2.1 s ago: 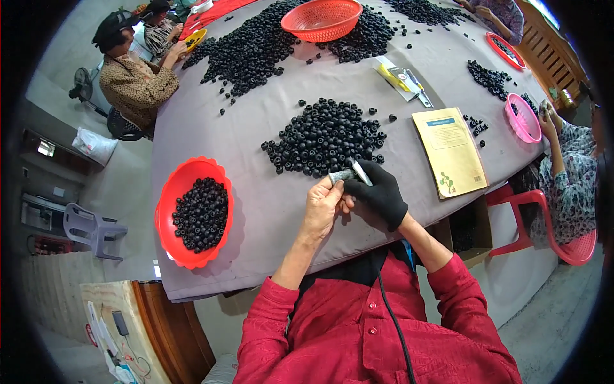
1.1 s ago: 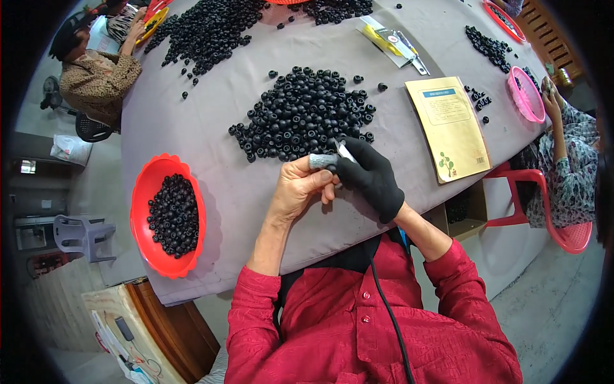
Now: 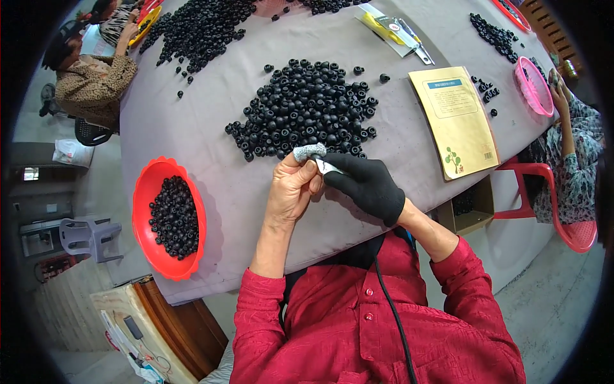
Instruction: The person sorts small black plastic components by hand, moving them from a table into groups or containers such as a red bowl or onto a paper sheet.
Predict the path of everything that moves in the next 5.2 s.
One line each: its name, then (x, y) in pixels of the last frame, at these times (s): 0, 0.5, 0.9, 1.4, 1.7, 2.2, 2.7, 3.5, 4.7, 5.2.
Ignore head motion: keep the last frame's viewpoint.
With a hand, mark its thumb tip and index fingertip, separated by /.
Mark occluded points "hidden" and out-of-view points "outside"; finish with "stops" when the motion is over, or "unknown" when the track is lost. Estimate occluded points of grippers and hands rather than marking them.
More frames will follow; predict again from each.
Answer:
small silver blade: (328, 168) (328, 168) (327, 168) (326, 169) (327, 166) (344, 154) (340, 159) (366, 140) (349, 154) (344, 163)
black plastic bead: (315, 157) (314, 158) (314, 160) (314, 161) (313, 161) (321, 162) (326, 176) hidden hidden hidden
left hand: (311, 161)/(319, 149) (310, 161)/(318, 151) (312, 162)/(319, 154) (312, 165)/(319, 155) (314, 163)/(321, 153) (319, 165)/(326, 156) (319, 180)/(325, 177) (324, 191)/(318, 185) (323, 166)/(334, 163) (318, 173)/(324, 169)
right hand: (331, 177)/(323, 159) (330, 178)/(321, 159) (329, 177)/(321, 160) (329, 178)/(322, 161) (330, 174)/(323, 162) (331, 167)/(330, 154) (332, 169)/(331, 153) (350, 156)/(347, 141) (336, 174)/(337, 147) (333, 176)/(334, 148)

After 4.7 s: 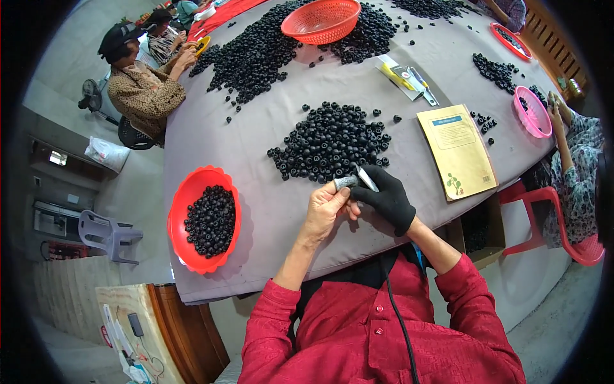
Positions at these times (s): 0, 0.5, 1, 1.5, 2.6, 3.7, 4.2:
small silver blade: (366, 179) (362, 186) (348, 194) stops
black plastic bead: (349, 188) (345, 191) (337, 184) stops
left hand: (345, 187)/(354, 185) (341, 192)/(346, 190) (335, 186)/(339, 177) stops
right hand: (355, 193)/(357, 173) (353, 195)/(355, 175) (349, 204)/(344, 184) (348, 203)/(343, 185) (347, 211)/(342, 188) (347, 196)/(341, 190) (350, 202)/(346, 192)

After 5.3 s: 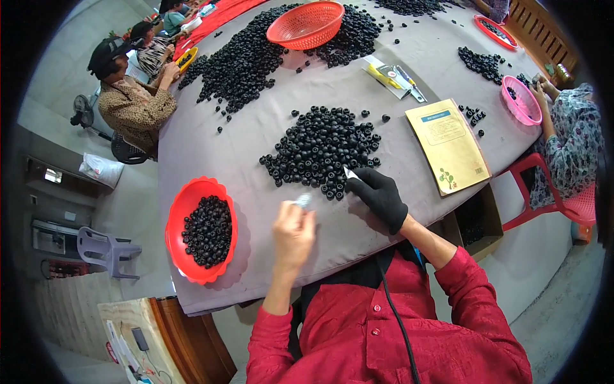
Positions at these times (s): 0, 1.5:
left hand: (310, 213)/(304, 210) (337, 187)/(339, 186)

